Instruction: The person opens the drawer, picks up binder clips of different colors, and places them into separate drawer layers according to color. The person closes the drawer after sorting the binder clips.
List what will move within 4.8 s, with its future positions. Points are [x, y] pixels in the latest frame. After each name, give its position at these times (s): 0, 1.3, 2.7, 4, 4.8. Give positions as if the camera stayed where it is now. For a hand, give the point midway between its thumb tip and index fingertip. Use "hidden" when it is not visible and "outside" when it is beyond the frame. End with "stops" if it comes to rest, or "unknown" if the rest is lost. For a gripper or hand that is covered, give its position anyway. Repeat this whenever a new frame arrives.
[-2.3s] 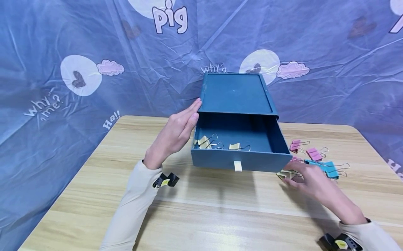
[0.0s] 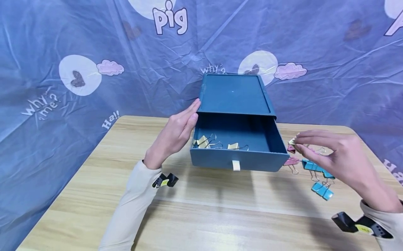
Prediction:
top teal drawer: [238, 149] [238, 149] [238, 149] [238, 149] [239, 141]
large yellow binder clip: [293, 142] [248, 126] [248, 136] stops
right hand: [302, 145] [256, 131] [279, 161] [230, 169] [231, 161]

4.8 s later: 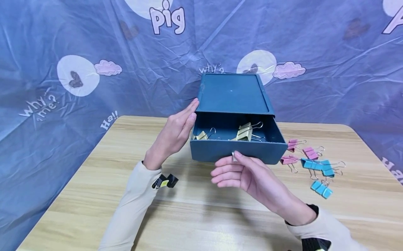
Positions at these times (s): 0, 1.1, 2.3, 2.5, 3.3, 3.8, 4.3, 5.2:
top teal drawer: [237, 141] [235, 130] [234, 127] [233, 125] stops
right hand: [228, 161] [227, 141] [226, 135] [225, 133] [227, 127] [227, 125] [226, 131] [224, 147]

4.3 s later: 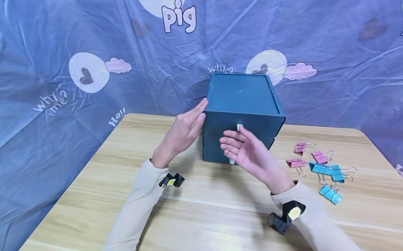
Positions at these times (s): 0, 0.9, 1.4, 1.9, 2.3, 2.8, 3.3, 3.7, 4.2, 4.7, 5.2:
middle teal drawer: [214, 142] [214, 142] [237, 143] [238, 144] [239, 146] [238, 148] [239, 149] [239, 152] [239, 156] [240, 161] [240, 165]
right hand: [236, 131] [233, 147] [234, 146] [234, 148] [232, 151] [231, 157] [231, 160] [231, 166] [231, 175] [231, 187] [231, 196]

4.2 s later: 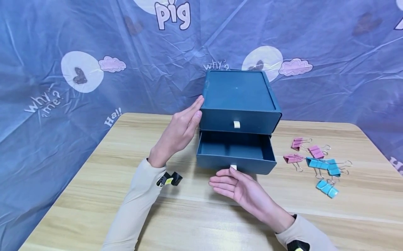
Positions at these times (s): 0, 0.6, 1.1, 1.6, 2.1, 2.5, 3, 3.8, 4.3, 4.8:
middle teal drawer: [236, 153] [236, 158] [237, 162] [236, 166] [236, 169] [236, 171] [234, 177] [235, 172] stops
right hand: [228, 173] [228, 184] [228, 193] [226, 200] [228, 205] [227, 212] [224, 229] [227, 214] [230, 212] [284, 219]

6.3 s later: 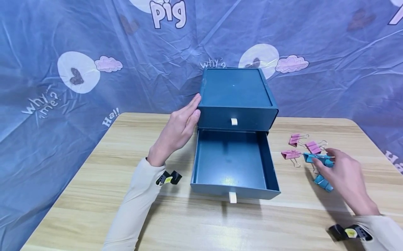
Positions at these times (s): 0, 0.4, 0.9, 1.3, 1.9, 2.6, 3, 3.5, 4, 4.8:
turquoise binder clip: [314, 158] [313, 158] [313, 158] [313, 158] [309, 160] [309, 155] [300, 152] [273, 155] [244, 163] [223, 163]
right hand: [327, 156] [319, 158] [320, 161] [314, 156] [310, 160] [312, 155] [305, 155] [281, 162] [250, 170] [229, 171]

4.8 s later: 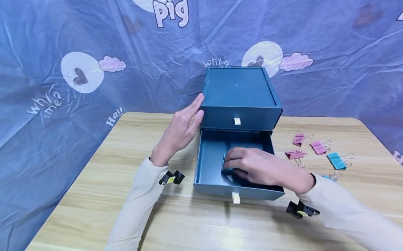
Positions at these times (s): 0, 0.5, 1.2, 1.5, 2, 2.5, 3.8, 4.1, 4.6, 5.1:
turquoise binder clip: [327, 178] [327, 178] [327, 178] [327, 178] [330, 185] [325, 179] [299, 144] [287, 140] [265, 143] [253, 143]
right hand: [233, 171] [249, 156] [324, 170] [336, 177] [335, 189] [329, 184] [307, 155] [295, 152] [270, 155] [256, 152]

